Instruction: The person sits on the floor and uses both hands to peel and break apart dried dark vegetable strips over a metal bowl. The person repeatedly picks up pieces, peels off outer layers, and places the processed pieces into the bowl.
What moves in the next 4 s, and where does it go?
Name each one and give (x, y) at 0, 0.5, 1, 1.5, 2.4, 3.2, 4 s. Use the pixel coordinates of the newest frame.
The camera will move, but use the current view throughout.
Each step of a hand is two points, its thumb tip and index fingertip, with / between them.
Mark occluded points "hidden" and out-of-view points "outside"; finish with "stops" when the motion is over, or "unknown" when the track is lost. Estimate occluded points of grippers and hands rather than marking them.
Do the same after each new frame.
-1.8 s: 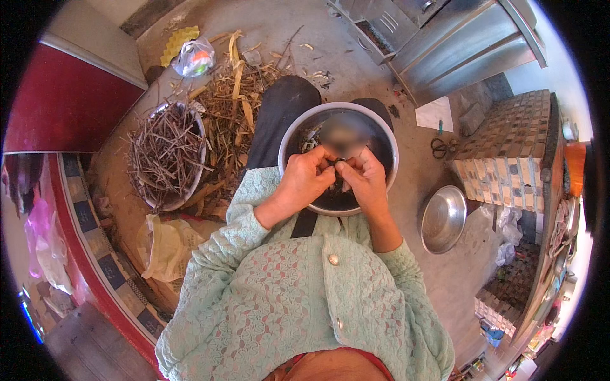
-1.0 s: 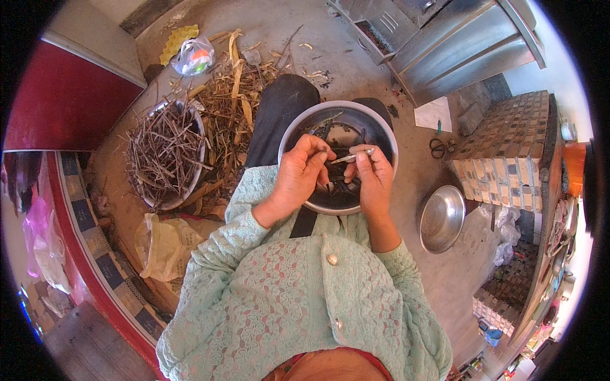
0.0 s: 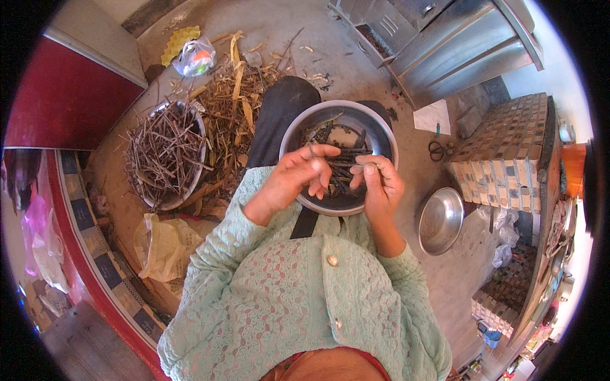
dark dried bean pod: (313, 154) (221, 132) hidden hidden hidden hidden hidden
dark dried bean pod: hidden hidden hidden (342, 154) (345, 159) (337, 168) (340, 160)
left hand: (320, 158)/(336, 158) (243, 132)/(240, 126) (279, 141)/(280, 130) (334, 165)/(333, 158) (343, 167)/(343, 170) (336, 154)/(339, 149) (338, 156)/(338, 154)
right hand: (367, 167)/(360, 160) (345, 140)/(331, 126) (343, 146)/(337, 139) (358, 161)/(354, 156) (344, 160)/(350, 165) (338, 160)/(345, 165) (332, 164)/(337, 162)

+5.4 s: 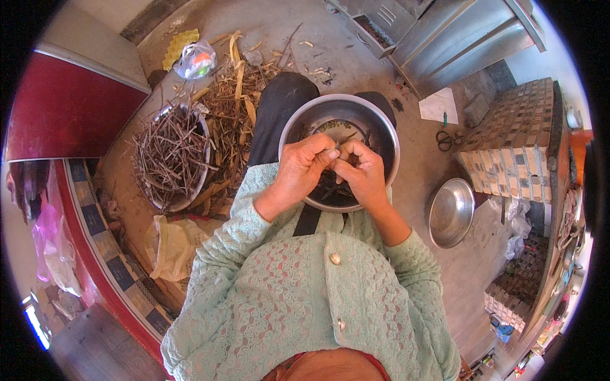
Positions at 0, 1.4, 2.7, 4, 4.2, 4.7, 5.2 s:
dark dried bean pod: (338, 153) (340, 151) (339, 155) (334, 161) (334, 161) (328, 167) (326, 161)
left hand: (336, 151)/(332, 153) (336, 148)/(335, 151) (336, 151)/(334, 153) (338, 158)/(340, 164) (337, 155)/(340, 162) (335, 152)/(339, 159) (326, 140)/(330, 143)
right hand: (332, 161)/(340, 162) (343, 152)/(338, 140) (346, 148)/(347, 145) (345, 150)/(346, 152) stops

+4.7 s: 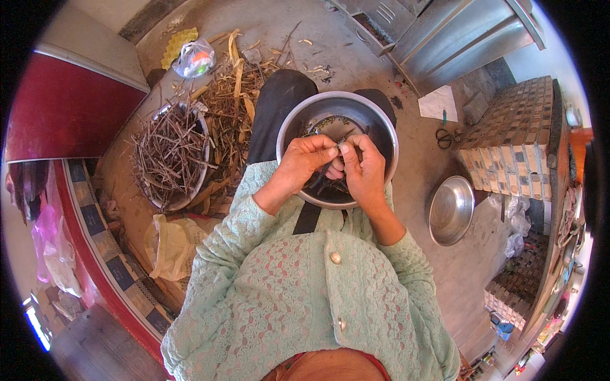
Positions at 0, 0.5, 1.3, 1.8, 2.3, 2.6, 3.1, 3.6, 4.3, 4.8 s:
dark dried bean pod: (329, 164) (326, 159) (332, 164) (334, 162) (334, 166) (333, 166) (341, 158) (342, 154) (342, 151) (341, 145)
left hand: (335, 149)/(339, 156) (326, 137)/(331, 140) (331, 146)/(334, 148) (333, 149)/(333, 144) (330, 149)/(332, 148) (329, 144)/(333, 144) (342, 163)/(338, 163) (341, 160)/(342, 164) (338, 156)/(344, 157) (334, 152)/(333, 147)
right hand: (345, 145)/(345, 150) (344, 147)/(343, 147) (332, 155)/(334, 154) (331, 155)/(339, 155) (335, 155)/(337, 157) (339, 151)/(337, 156) (344, 147)/(343, 151) (347, 145)/(342, 148) (354, 141)/(350, 145) (352, 143)/(350, 148)

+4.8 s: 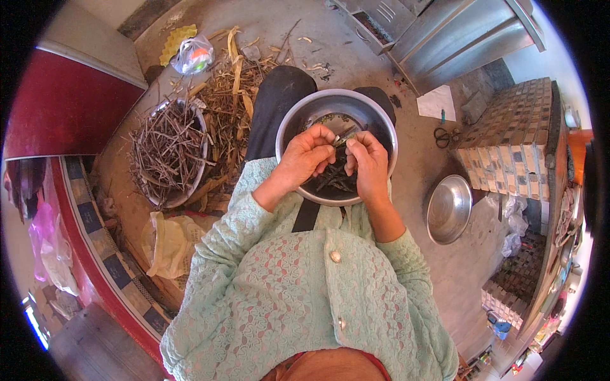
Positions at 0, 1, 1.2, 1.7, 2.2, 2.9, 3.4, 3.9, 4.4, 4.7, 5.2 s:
left hand: (333, 149)/(333, 144) (328, 134)/(331, 140) (328, 134)/(332, 141) (334, 140)/(338, 146) (327, 146)/(335, 144) (329, 150)/(335, 146) (326, 143)/(339, 137) (330, 149)/(339, 141) (334, 152)/(335, 148) stops
right hand: (352, 140)/(349, 146) (349, 144)/(345, 142) (350, 145)/(345, 138) (345, 143)/(342, 140) (348, 146)/(346, 146) (362, 140)/(358, 140) (368, 136)/(359, 141) (364, 139)/(356, 138) (351, 145)/(348, 141) (343, 150)/(348, 141) (356, 141)/(350, 136)

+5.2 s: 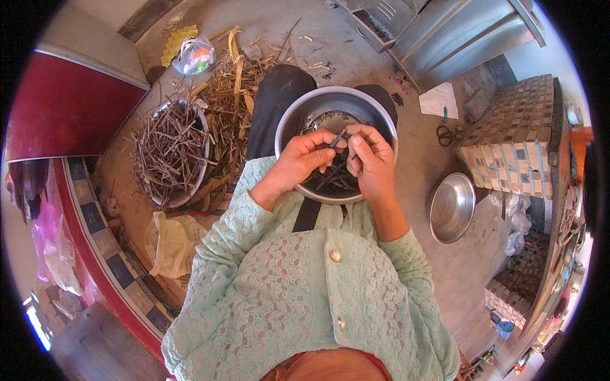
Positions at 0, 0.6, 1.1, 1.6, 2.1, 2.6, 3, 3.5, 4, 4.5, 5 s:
left hand: (334, 152)/(343, 146) (337, 152)/(339, 154) (340, 157)/(337, 156) (337, 151)/(333, 149) (335, 153)/(331, 148) (336, 149)/(336, 145) (329, 145)/(331, 145) (328, 140)/(332, 140) (332, 144)/(334, 141) (340, 157)/(335, 155) (338, 155)/(336, 155)
right hand: (357, 139)/(351, 134) (341, 147)/(340, 138) (342, 146)/(342, 142) (349, 141)/(346, 138) (348, 140)/(345, 138) (350, 138)/(343, 138) (340, 145)/(341, 146) (344, 144)/(344, 139) (349, 142)/(345, 139) stops

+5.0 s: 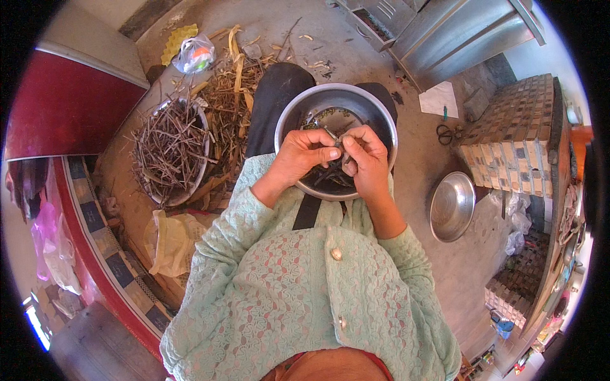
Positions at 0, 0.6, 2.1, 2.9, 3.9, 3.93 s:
right hand: (350, 138)/(346, 139) (342, 142)/(340, 139) (338, 144)/(338, 145) (343, 141)/(340, 144) stops

